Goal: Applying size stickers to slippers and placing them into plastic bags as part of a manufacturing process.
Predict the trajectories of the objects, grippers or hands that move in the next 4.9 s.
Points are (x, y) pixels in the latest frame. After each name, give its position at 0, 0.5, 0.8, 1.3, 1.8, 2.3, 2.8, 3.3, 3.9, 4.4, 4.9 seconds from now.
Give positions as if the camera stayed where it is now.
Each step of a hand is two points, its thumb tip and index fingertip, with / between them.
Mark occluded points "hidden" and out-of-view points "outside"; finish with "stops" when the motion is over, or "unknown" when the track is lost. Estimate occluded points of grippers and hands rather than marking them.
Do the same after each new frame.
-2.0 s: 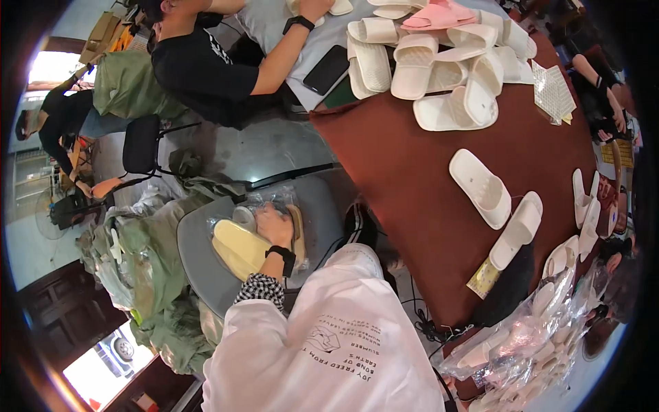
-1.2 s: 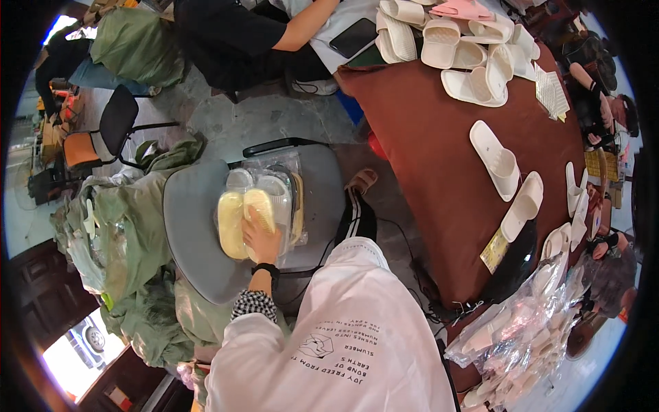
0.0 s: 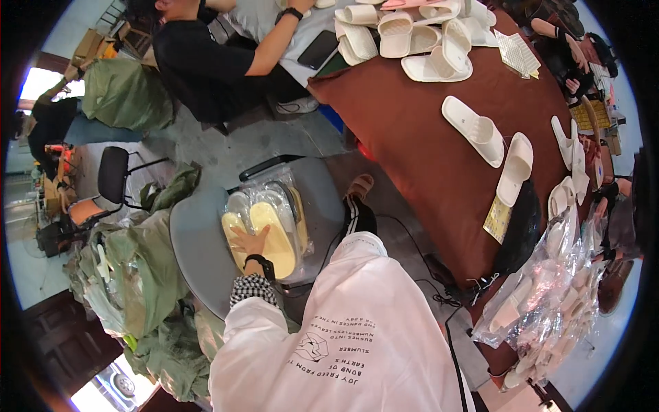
bagged pair of yellow slippers: (259, 238) (278, 253) (278, 253) (278, 253) (278, 253) (278, 253) (278, 253) (278, 253) hidden hidden hidden
small pink label: hidden hidden hidden hidden (362, 233) (362, 233) (362, 233) (362, 233) (362, 233) (356, 206) (342, 202)
left hand: (268, 227)/(231, 228) (303, 181)/(300, 171) (328, 156)/(332, 143) (355, 196)/(357, 190) (355, 227)/(359, 223) (361, 232)/(365, 230) (387, 247)/(391, 248) (379, 211)/(401, 210) (380, 213)/(404, 201) (367, 187)/(396, 164) (375, 197)/(401, 178)

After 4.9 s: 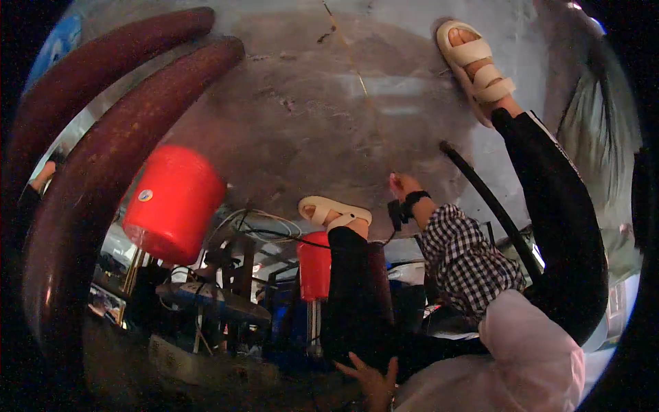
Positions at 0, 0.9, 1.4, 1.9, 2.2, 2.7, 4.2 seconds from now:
small pink label: (392, 181) (482, 360) (289, 403) (298, 339) (300, 348) (285, 358) hidden
left hand: (392, 359)/(349, 357) (317, 266)/(272, 251) (338, 270)/(324, 259) (302, 314)/(295, 308) (297, 349)/(291, 341) (285, 378)/(272, 372) (306, 291)/(279, 299)
right hand: (394, 179)/(392, 180) (463, 317)/(443, 282) (287, 359)/(281, 362) (299, 317)/(292, 313) (291, 323)/(281, 321) (279, 326)/(272, 325) (291, 287)/(264, 291)

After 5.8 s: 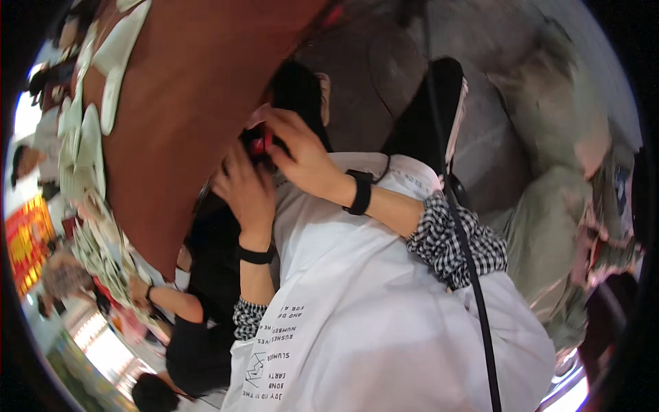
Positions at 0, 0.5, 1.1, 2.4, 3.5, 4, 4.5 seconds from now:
small pink label: (259, 113) (245, 124) (245, 122) hidden hidden hidden hidden
left hand: (257, 167)/(233, 139) (269, 168)/(243, 140) (268, 158)/(226, 138) (269, 157)/(222, 141) (267, 157)/(232, 136) (266, 156)/(230, 136) (260, 158)/(230, 135)
right hand: (275, 144)/(264, 110) (260, 159)/(252, 120) (259, 158)/(252, 122) (262, 157)/(243, 129) (261, 142)/(235, 120) (244, 138)/(236, 121) (251, 137)/(230, 128)

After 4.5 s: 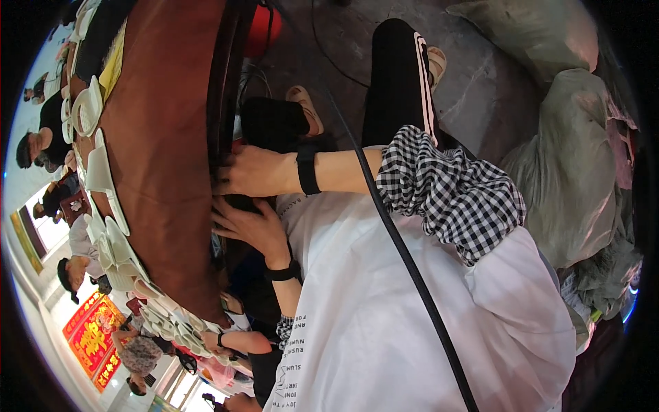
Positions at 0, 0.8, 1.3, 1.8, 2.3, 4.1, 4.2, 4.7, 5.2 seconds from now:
grey chair with black armrests: (464, 163) (464, 163) (464, 163) (464, 163) (464, 163) (452, 182) (443, 186) (390, 211) (350, 229)
left hand: (253, 199)/(217, 195) (258, 213)/(229, 198) (279, 216)/(271, 203) (284, 206)/(279, 196) (293, 204)/(286, 189) (320, 200)/(297, 189) (319, 192)/(298, 184) (302, 195)/(286, 194) (358, 239)/(345, 240)
right hand: (235, 187)/(216, 187) (251, 180)/(226, 182) (305, 118)/(294, 114) (462, 85)/(454, 83) (462, 102)/(459, 106) (456, 199)/(466, 198) (464, 197)/(474, 191) (462, 128)/(463, 118) (433, 84)/(428, 79)

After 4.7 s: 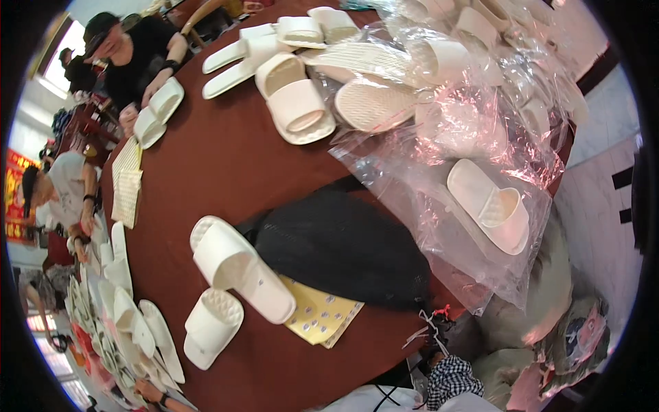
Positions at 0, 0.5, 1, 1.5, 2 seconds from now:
grey chair with black armrests: (347, 378) (310, 373) (320, 370) stops
left hand: (316, 361)/(298, 348) (320, 388)/(306, 381) (286, 391)/(282, 385) outside outside
right hand: (421, 351)/(425, 344) (424, 323)/(423, 317) (426, 317)/(428, 308) (423, 321)/(423, 309) (425, 320)/(426, 299)

